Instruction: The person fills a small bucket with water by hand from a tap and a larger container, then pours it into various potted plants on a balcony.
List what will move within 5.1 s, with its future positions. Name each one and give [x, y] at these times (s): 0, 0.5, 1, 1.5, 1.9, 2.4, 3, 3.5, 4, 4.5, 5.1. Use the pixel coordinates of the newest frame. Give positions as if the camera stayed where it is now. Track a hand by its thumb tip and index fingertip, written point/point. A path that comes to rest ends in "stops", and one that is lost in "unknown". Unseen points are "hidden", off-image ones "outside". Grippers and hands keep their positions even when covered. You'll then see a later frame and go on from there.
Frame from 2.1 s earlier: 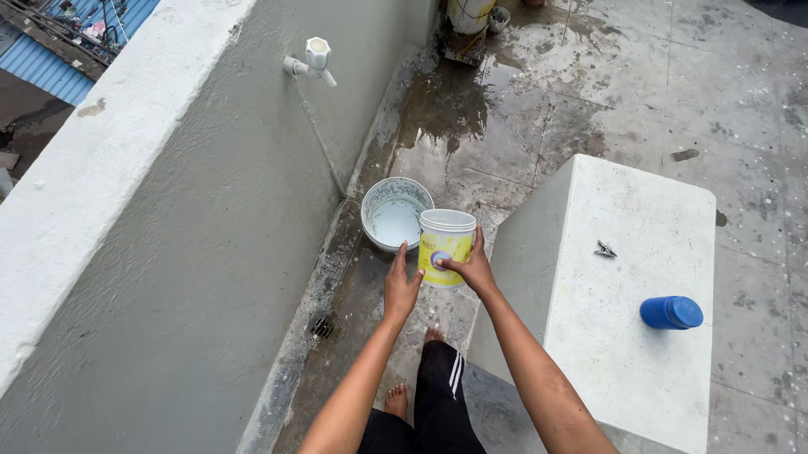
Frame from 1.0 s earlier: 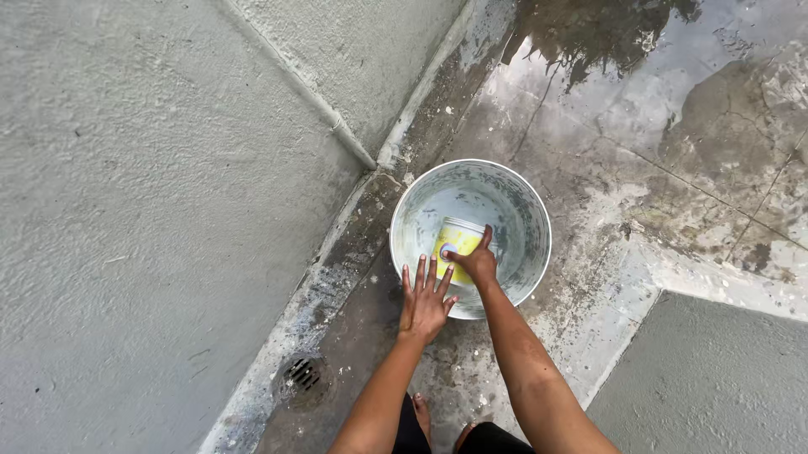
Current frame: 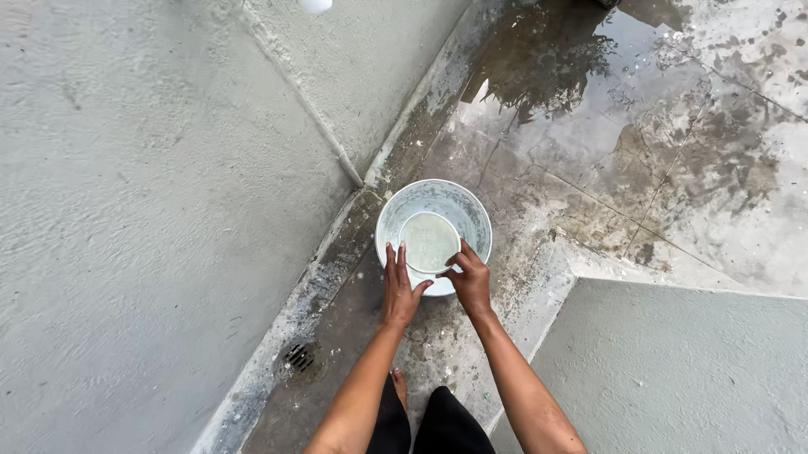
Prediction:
small yellow and white plastic bucket: [429, 245] [363, 303] outside outside outside outside outside outside outside outside outside
left hand: [433, 285]/[399, 244] [368, 344]/[356, 338] outside outside outside outside outside outside outside outside outside
right hand: [443, 269]/[450, 263] [395, 328]/[393, 319] outside outside outside outside outside outside outside outside outside

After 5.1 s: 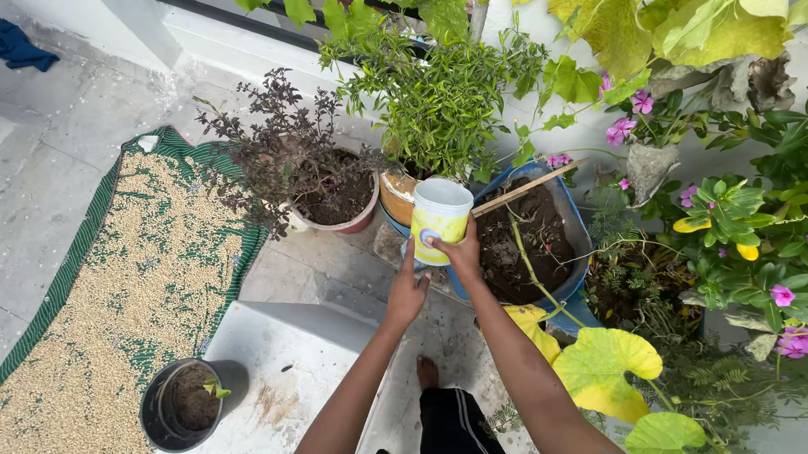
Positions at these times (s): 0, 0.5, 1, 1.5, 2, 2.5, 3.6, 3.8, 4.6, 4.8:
small yellow and white plastic bucket: [439, 222] [402, 211] [395, 207] [391, 203] [385, 195] [383, 185] [377, 167] [377, 167] [372, 226] [347, 252]
left hand: [430, 275]/[409, 237] [393, 273]/[374, 235] [386, 268]/[370, 232] [383, 259]/[373, 223] [376, 251]/[367, 213] [373, 239]/[366, 201] [374, 224]/[370, 183] [374, 223]/[371, 183] [357, 257]/[329, 235] [333, 291]/[305, 270]
right hand: [429, 241]/[458, 208] [391, 221]/[418, 201] [383, 215]/[417, 199] [381, 209]/[410, 197] [376, 198]/[404, 189] [376, 185]/[401, 180] [386, 166]/[384, 171] [386, 165]/[382, 171] [370, 266]/[399, 205] [353, 296]/[376, 226]

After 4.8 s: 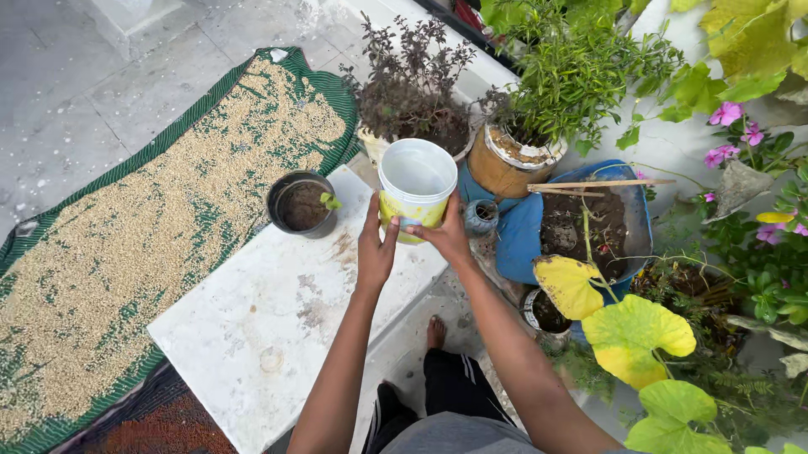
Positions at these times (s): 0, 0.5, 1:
small yellow and white plastic bucket: [415, 189] [306, 281] outside
left hand: [395, 216]/[374, 192] [303, 322]/[265, 311] outside
right hand: [407, 229]/[445, 177] [324, 324]/[327, 250] outside

